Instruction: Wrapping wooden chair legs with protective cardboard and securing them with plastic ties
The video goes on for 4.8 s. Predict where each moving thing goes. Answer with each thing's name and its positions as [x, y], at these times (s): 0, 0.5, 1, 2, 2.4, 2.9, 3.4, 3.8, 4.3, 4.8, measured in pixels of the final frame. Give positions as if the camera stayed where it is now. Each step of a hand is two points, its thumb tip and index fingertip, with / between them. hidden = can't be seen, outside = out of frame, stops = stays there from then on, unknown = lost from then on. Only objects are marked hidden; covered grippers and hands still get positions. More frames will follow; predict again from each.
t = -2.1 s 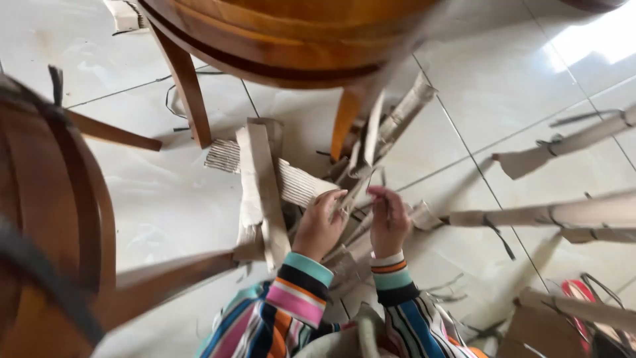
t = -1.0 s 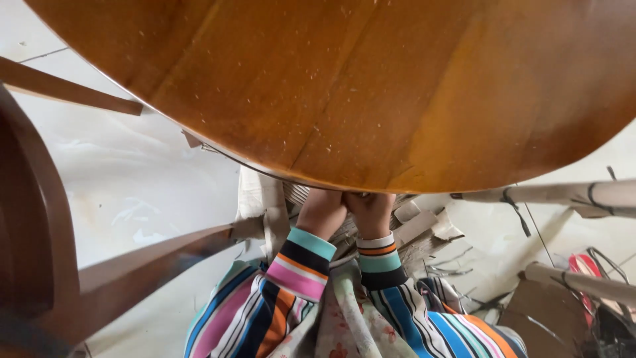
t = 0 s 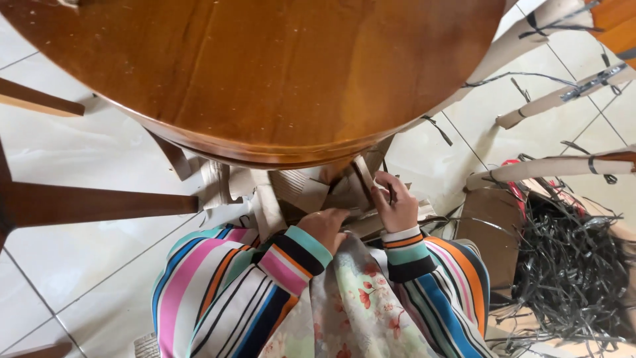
wide corrugated cardboard sheet: [360, 184] [376, 192] [401, 214] [410, 176] [442, 171] [405, 207] [445, 199] [384, 170] [399, 128] [324, 185]
left hand: [343, 237]/[346, 213] [360, 207]/[372, 168] [381, 210]/[410, 213] [351, 212]/[343, 205] [345, 189]/[352, 187] [345, 218]/[344, 214] [327, 209]/[324, 205] [339, 230]/[325, 218] [325, 235]/[319, 215] [327, 243]/[328, 219]
right hand: [372, 188]/[378, 175] [382, 196]/[384, 186] [405, 218]/[403, 165] [418, 189]/[435, 174] [464, 191]/[485, 169] [442, 207]/[439, 195] [463, 191]/[475, 176] [401, 159]/[410, 149] [406, 130]/[416, 115] [333, 176]/[350, 161]

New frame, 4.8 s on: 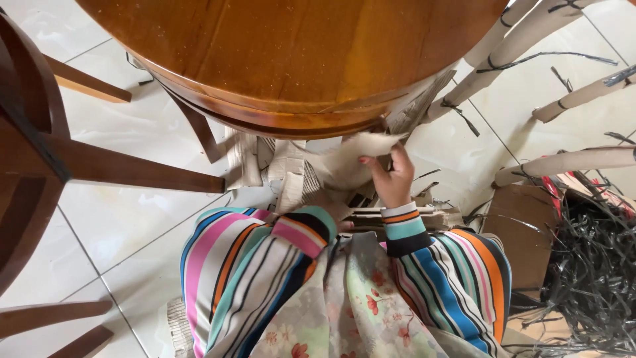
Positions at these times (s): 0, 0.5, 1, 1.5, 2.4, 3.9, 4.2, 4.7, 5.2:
wide corrugated cardboard sheet: [350, 162] [362, 139] [353, 135] [360, 139] [353, 149] [352, 136] stops
short black plastic tie: hidden hidden hidden hidden hidden [388, 175] [394, 176] [406, 171] [401, 144]
long ribbed cardboard strip: [417, 104] [417, 104] [417, 104] [433, 105] [398, 114] stops
left hand: [348, 232]/[350, 209] [352, 153]/[334, 133] [351, 151]/[328, 120] [353, 155]/[332, 132] [352, 162]/[329, 132] [390, 170]/[395, 163] [367, 174]/[371, 179] [355, 172]/[353, 188] [332, 153]/[332, 158]
right hand: [358, 157]/[376, 143] [365, 138]/[377, 129] [343, 171]/[361, 148] [370, 184]/[382, 175] [354, 175]/[363, 159] [401, 180]/[404, 190] [430, 187]/[420, 187] [458, 177]/[462, 169] [468, 139]/[468, 136]

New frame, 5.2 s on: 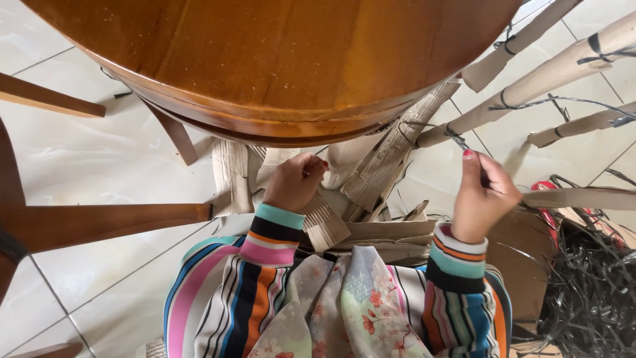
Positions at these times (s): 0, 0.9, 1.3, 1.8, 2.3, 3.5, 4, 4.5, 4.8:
short black plastic tie: [397, 159] hidden hidden [396, 133] [359, 142] [383, 144] [349, 143] stops
left hand: [322, 167]/[322, 172] [320, 139]/[324, 128] [315, 141]/[316, 134] [321, 141]/[318, 154] [347, 150]/[354, 149] [369, 152]/[378, 144] [354, 140]/[363, 134] [357, 135]/[351, 124] [347, 132]/[336, 112]
right hand: [469, 156]/[470, 153] [394, 125]/[408, 136] [392, 124]/[396, 134] [420, 127]/[412, 118] [373, 139]/[397, 127] [356, 170]/[354, 164] [371, 143]/[370, 150] [373, 144]/[357, 153] [377, 151]/[361, 152]

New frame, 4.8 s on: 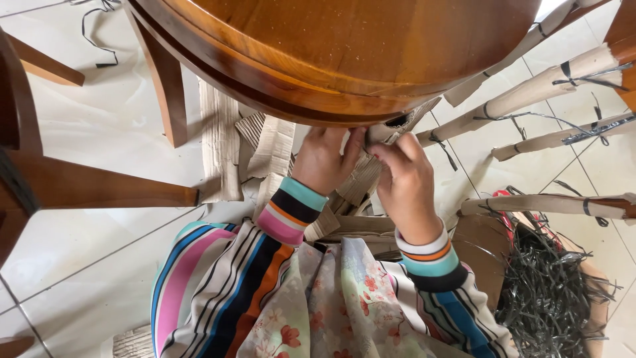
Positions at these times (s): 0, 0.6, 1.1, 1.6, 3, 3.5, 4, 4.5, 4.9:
short black plastic tie: [366, 146] [368, 147] [370, 143] [375, 128] [388, 149] [378, 152] [386, 148] [385, 141] [381, 139]
left hand: [360, 132]/[354, 112] [355, 150]/[358, 155] [343, 121]/[355, 138] [338, 119]/[345, 121] [374, 142]/[383, 142] [371, 150]/[383, 152] [370, 148]/[380, 140] [374, 145]/[377, 132] [373, 153]/[372, 137]
right hand: [388, 152]/[375, 152] [389, 149]/[385, 148] [389, 156]/[380, 171] [395, 135]/[390, 149] [367, 166]/[365, 173] [382, 156]/[378, 154] [391, 150]/[395, 151] [387, 144]/[381, 147] [387, 142]/[382, 145]

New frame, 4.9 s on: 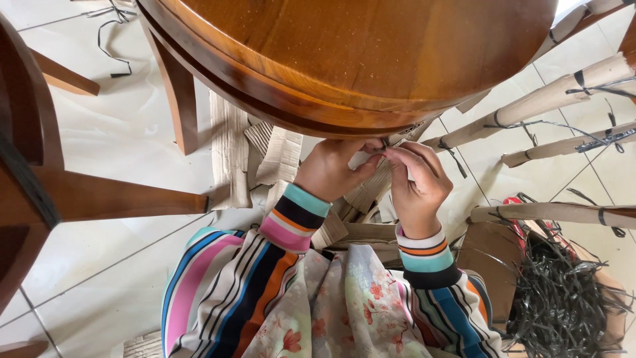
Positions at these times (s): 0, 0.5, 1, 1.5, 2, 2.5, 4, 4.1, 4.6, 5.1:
left hand: [377, 159]/[376, 143] [373, 156]/[377, 147] [373, 152]/[376, 148] [374, 159]/[374, 152] [372, 156]/[371, 150] [361, 158]/[362, 153] unknown
right hand: [391, 148]/[386, 151] [392, 149]/[388, 153] [397, 151]/[386, 152] [390, 150]/[385, 151] [384, 152]/[380, 153] [391, 152]/[389, 154] [432, 309]/[435, 304] [442, 304]/[444, 300] [441, 303]/[452, 291] [424, 313]/[434, 299]

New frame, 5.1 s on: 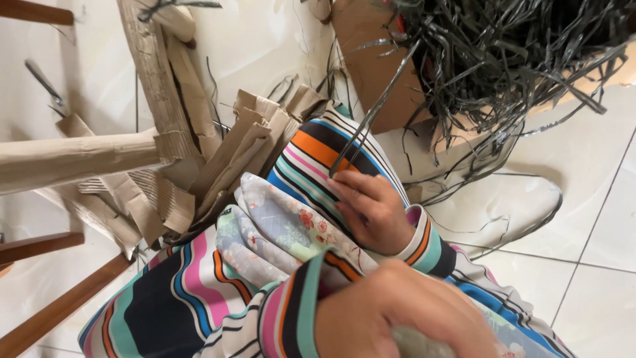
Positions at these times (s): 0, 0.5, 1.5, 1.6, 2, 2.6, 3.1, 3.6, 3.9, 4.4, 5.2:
long black plastic tie: [376, 109] [388, 108] [296, 116] [279, 112] [279, 113] [273, 106] [262, 106] [271, 96] [285, 90] [292, 96] [221, 107]
black-handled scissors: hidden hidden hidden hidden hidden [21, 146] [21, 146] [153, 70] [145, 73] [155, 78] [165, 300]
long folded cardboard strip: [194, 97] [194, 97] [194, 97] [194, 97] [238, 87] [161, 58] [67, 72] stops
left hand: outside [363, 183]/[352, 156] [233, 202]/[242, 200] [223, 199]/[232, 198] [231, 191]/[239, 194] [213, 183]/[222, 177] [205, 178]/[207, 168] [220, 171]/[222, 164] [235, 178]/[231, 171] [237, 179]/[235, 170] [136, 165]/[161, 169]
right hand: [337, 204]/[329, 184] [345, 207]/[342, 198] [216, 142]/[206, 147] [211, 121]/[203, 123] [269, 126]/[276, 108] [211, 86]/[208, 70] [204, 69]/[204, 56] [243, 87]/[269, 69] [237, 90]/[265, 81] [239, 81]/[266, 86] [339, 200]/[346, 200]

